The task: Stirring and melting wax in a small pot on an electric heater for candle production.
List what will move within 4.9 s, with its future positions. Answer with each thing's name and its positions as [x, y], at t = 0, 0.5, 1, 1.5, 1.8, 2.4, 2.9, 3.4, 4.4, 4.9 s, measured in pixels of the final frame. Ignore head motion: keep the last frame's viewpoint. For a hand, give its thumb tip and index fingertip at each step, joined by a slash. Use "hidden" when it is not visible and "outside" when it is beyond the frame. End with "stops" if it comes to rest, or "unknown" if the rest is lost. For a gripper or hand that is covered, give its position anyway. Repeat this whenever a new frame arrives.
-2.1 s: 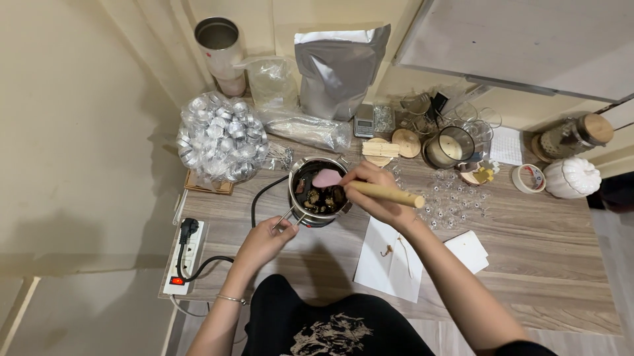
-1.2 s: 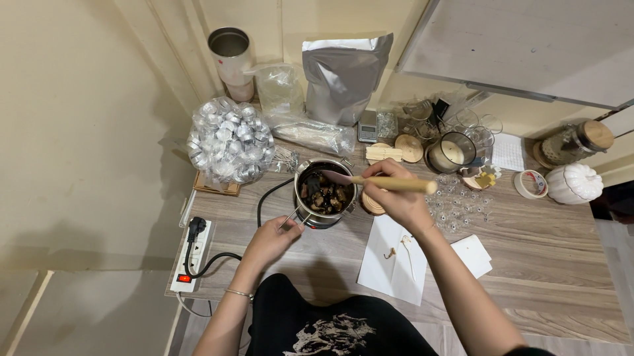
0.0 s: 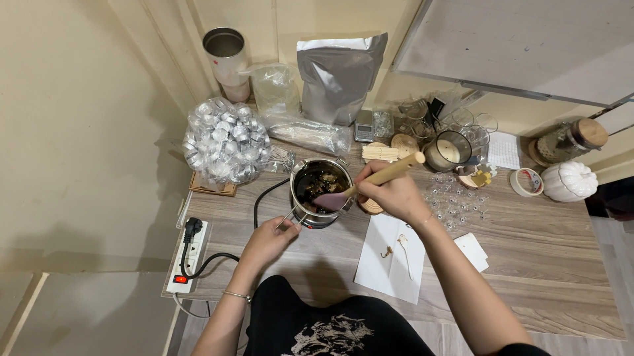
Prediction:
pink silicone spatula with wooden handle: [368, 182] [353, 184] [346, 175] [365, 177] [349, 180] [358, 161] [363, 163] [350, 171] [347, 165] [346, 166]
right hand: [362, 186]/[362, 184] [349, 189]/[349, 188] [340, 185]/[339, 180] [352, 183]/[358, 182] [342, 186]/[341, 184] [347, 152]/[354, 161] [354, 153]/[361, 163] [336, 169]/[346, 173] [334, 165]/[340, 166] [335, 170]/[343, 167]

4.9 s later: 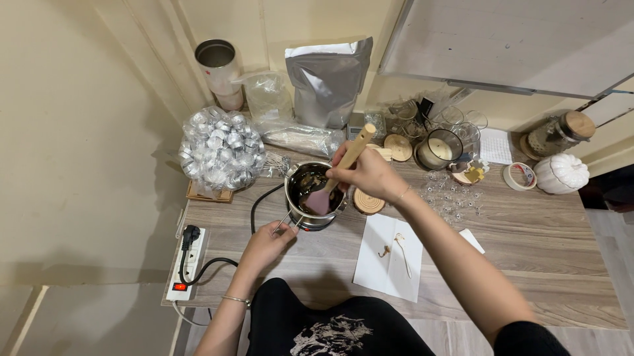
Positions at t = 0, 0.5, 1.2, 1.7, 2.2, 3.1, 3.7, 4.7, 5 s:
pink silicone spatula with wooden handle: [340, 168] [336, 157] [323, 176] [341, 156] [364, 155] [354, 171] [315, 166] [349, 162] [326, 161]
right hand: [329, 172]/[338, 169] [324, 163]/[328, 159] [315, 182]/[311, 181] [336, 151]/[342, 152] [362, 141]/[362, 148] [347, 166]/[354, 167] [320, 173]/[310, 165] [341, 163]/[341, 160] [319, 162]/[321, 161]

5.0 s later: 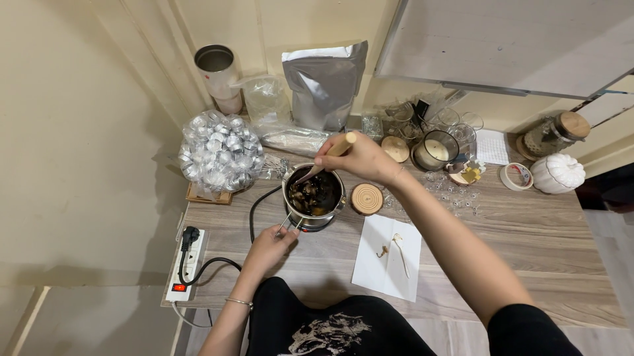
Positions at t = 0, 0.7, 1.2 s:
pink silicone spatula with wooden handle: [324, 161] [335, 169] [316, 168]

